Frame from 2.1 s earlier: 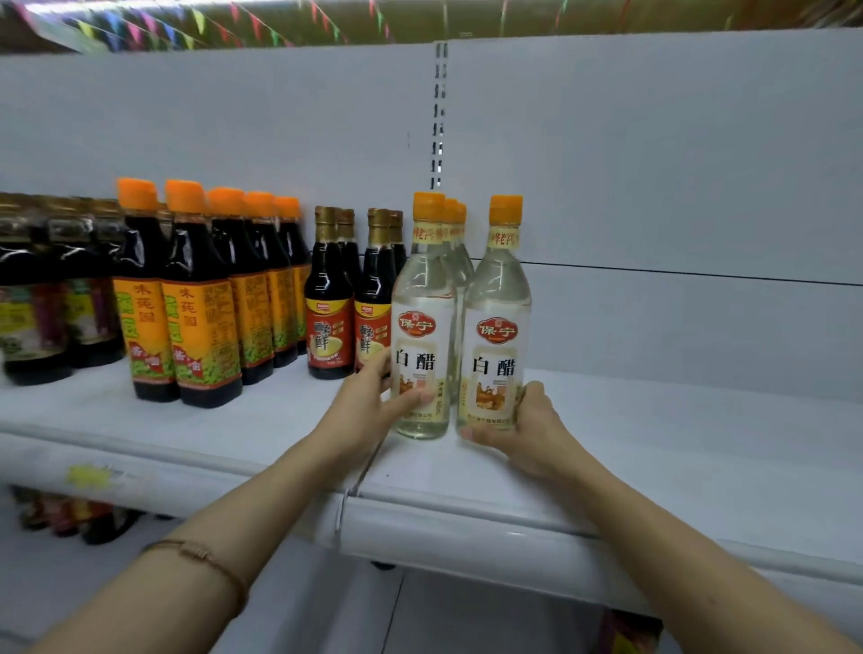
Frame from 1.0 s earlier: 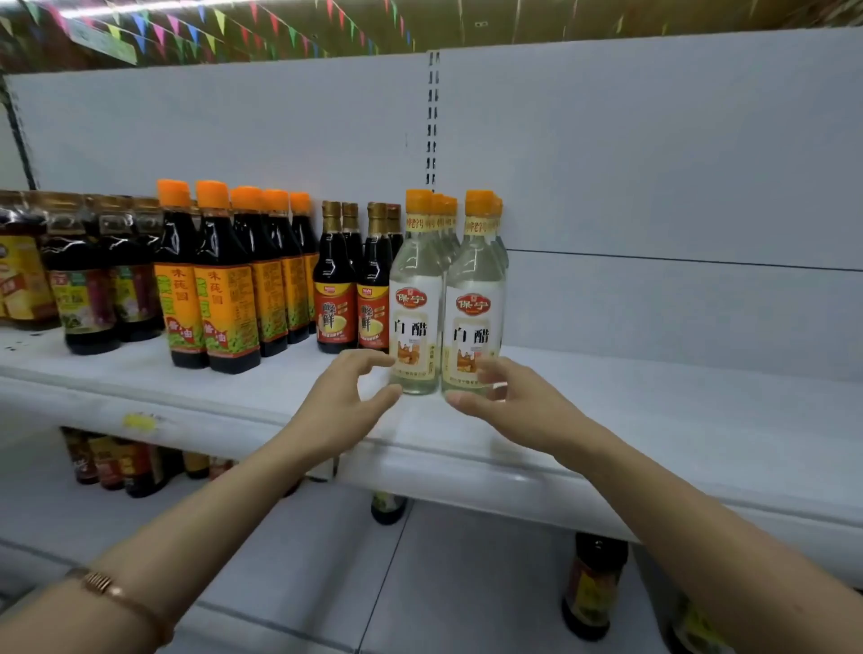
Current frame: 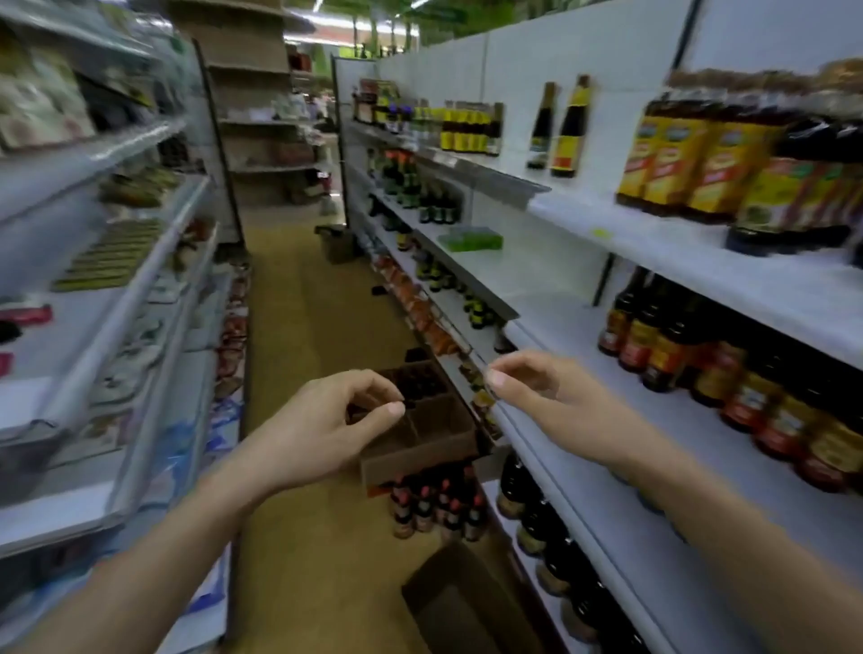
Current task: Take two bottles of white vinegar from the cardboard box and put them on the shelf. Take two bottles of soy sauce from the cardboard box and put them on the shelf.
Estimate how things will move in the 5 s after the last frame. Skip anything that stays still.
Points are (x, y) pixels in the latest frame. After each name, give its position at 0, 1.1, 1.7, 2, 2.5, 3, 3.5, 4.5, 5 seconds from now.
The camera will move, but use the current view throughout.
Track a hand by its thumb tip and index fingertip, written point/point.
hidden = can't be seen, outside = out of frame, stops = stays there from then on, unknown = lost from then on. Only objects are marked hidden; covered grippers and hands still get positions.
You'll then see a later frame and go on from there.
dark soy sauce bottle with red and white label: hidden hidden hidden (359, 390) (359, 390) (368, 398) (367, 398) (382, 254) (385, 183)
dark soy sauce bottle with red and white label: hidden hidden hidden (372, 375) (372, 375) (373, 385) (375, 386) (401, 252) (403, 195)
left hand: (407, 403)/(412, 399) (337, 271)/(339, 271) (351, 313)/(353, 314) (356, 356)/(357, 357) (358, 409)/(361, 406) (371, 417)/(374, 413) (374, 415)/(373, 412) (400, 266)/(395, 271) (419, 192)/(411, 195)
right hand: (485, 367)/(473, 372) (359, 261)/(363, 268) (365, 305)/(368, 310) (369, 349)/(372, 353) (374, 391)/(379, 386) (367, 400)/(373, 398) (367, 397)/(372, 400) (410, 257)/(408, 266) (429, 195)/(421, 202)

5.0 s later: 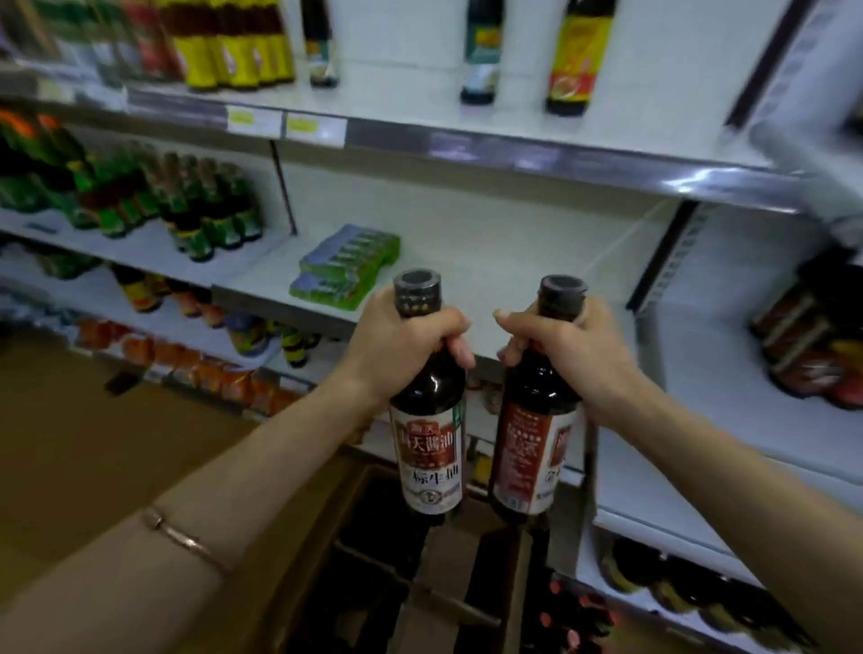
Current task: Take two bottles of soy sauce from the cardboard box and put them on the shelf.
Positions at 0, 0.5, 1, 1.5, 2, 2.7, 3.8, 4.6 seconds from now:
dark soy sauce bottle with red and white label: (427, 405) outside hidden hidden hidden hidden hidden hidden
dark soy sauce bottle with red and white label: (538, 407) hidden hidden hidden hidden hidden hidden outside
left hand: (467, 319)/(466, 351) outside unknown
right hand: (492, 311)/(513, 354) outside unknown

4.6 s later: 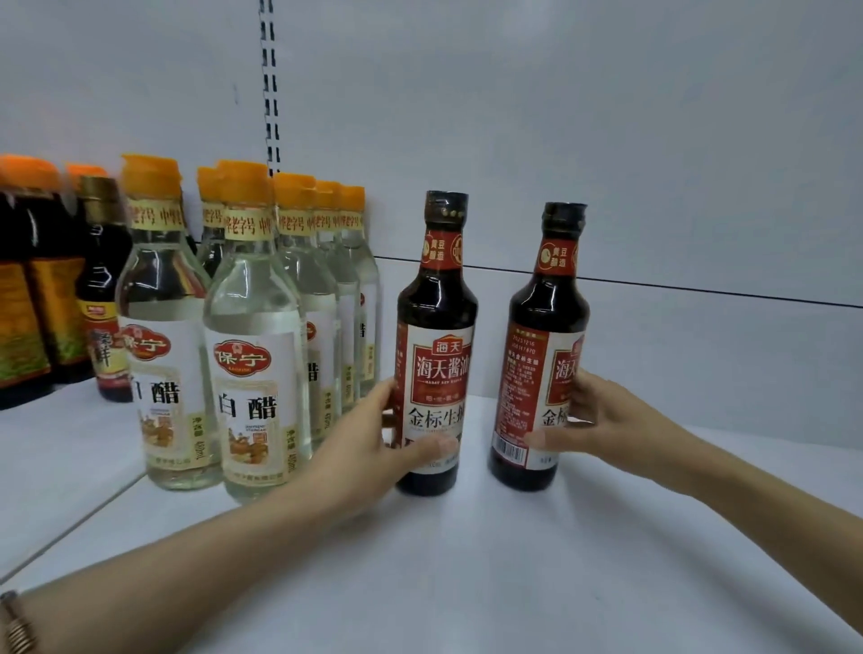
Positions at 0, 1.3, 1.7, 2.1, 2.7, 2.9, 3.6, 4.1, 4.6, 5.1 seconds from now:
dark soy sauce bottle with red and white label: (434, 351) (421, 312) (417, 308) (414, 306) (412, 308) (409, 310) (421, 394) hidden hidden hidden
dark soy sauce bottle with red and white label: (542, 355) (479, 322) (476, 315) (469, 313) (471, 317) (466, 315) (509, 397) hidden hidden hidden
left hand: (459, 440)/(439, 368) (436, 378)/(404, 350) (430, 369)/(400, 343) (428, 368)/(398, 341) (420, 379)/(390, 354) (424, 381)/(394, 352) (289, 589)/(313, 604) unknown
right hand: (524, 443)/(517, 380) (447, 399)/(477, 355) (441, 388)/(484, 353) (437, 386)/(475, 353) (438, 388)/(474, 357) (426, 388)/(457, 362) (361, 563)/(363, 562) unknown

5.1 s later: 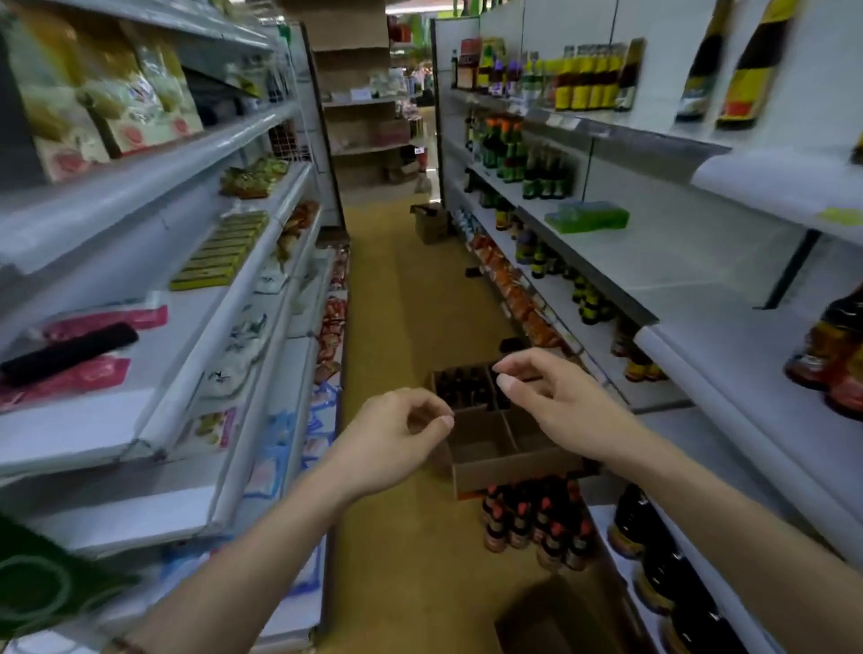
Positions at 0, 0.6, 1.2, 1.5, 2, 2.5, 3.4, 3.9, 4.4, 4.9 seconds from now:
dark soy sauce bottle with red and white label: hidden hidden hidden hidden (446, 376) (447, 385) (456, 354) (475, 265) (504, 181) (539, 137)
dark soy sauce bottle with red and white label: hidden hidden hidden hidden (451, 382) (450, 401) (480, 351) (501, 257) (532, 182) (566, 134)
left hand: (457, 413)/(462, 416) (432, 277)/(434, 280) (431, 268)/(432, 281) (445, 306)/(448, 311) (444, 379)/(445, 373) (454, 388)/(455, 384) (468, 349)/(461, 357) (492, 255)/(486, 261) (530, 166)/(521, 168) (575, 104)/(552, 102)
right hand: (496, 369)/(490, 362) (464, 267)/(464, 264) (453, 275)/(454, 275) (453, 319)/(453, 320) (451, 381)/(456, 378) (443, 398)/(449, 395) (473, 347)/(473, 346) (499, 241)/(503, 252) (538, 164)/(537, 167) (596, 86)/(583, 94)

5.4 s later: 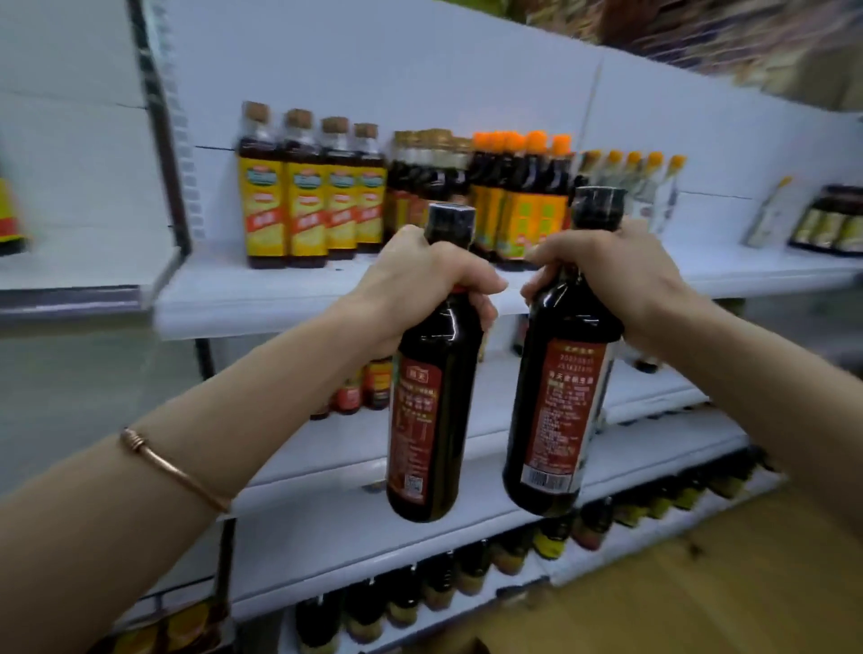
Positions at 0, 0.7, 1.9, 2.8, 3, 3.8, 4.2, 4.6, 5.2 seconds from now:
dark soy sauce bottle with red and white label: (434, 371) (799, 297) (807, 222) (692, 214) (681, 214) (676, 213) (654, 212) (644, 210) (640, 209)
dark soy sauce bottle with red and white label: (565, 364) outside (843, 218) (702, 216) (694, 213) (691, 214) (677, 214) (666, 211) (660, 210)
left hand: (496, 288)/(483, 303) (857, 242)/(858, 250) (827, 185)/(836, 186) (697, 186)/(702, 189) (692, 182)/(689, 189) (682, 241)/(667, 220) (660, 243)/(638, 220) (648, 241)/(627, 220) (643, 240)/(622, 222)
right hand: (525, 253)/(531, 277) outside (841, 171)/(838, 179) (692, 184)/(692, 191) (688, 175)/(687, 187) (686, 238)/(672, 226) (675, 247)/(664, 229) (657, 243)/(657, 227) (657, 240)/(644, 229)

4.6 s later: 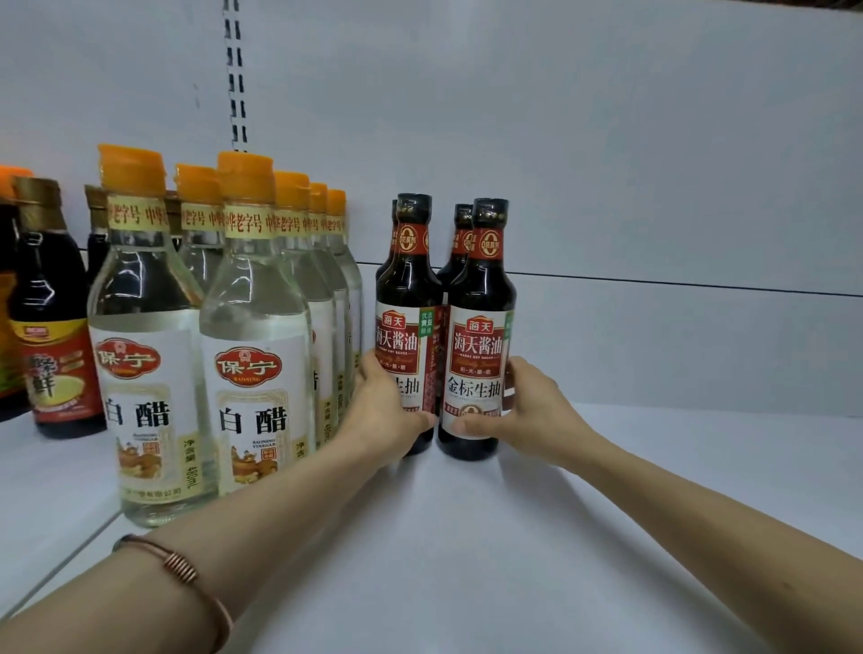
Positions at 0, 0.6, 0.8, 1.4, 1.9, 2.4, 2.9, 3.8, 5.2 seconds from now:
dark soy sauce bottle with red and white label: (407, 330) (403, 326) (403, 326) (444, 352) (444, 352) hidden hidden hidden hidden
dark soy sauce bottle with red and white label: (477, 336) (471, 331) (471, 332) (530, 361) (530, 361) hidden hidden hidden hidden
left hand: (433, 414)/(386, 351) (426, 409)/(380, 354) (427, 412)/(378, 357) (469, 486)/(484, 461) unknown
right hand: (452, 427)/(473, 376) (435, 419)/(470, 373) (434, 420)/(468, 375) (550, 457)/(517, 449) unknown

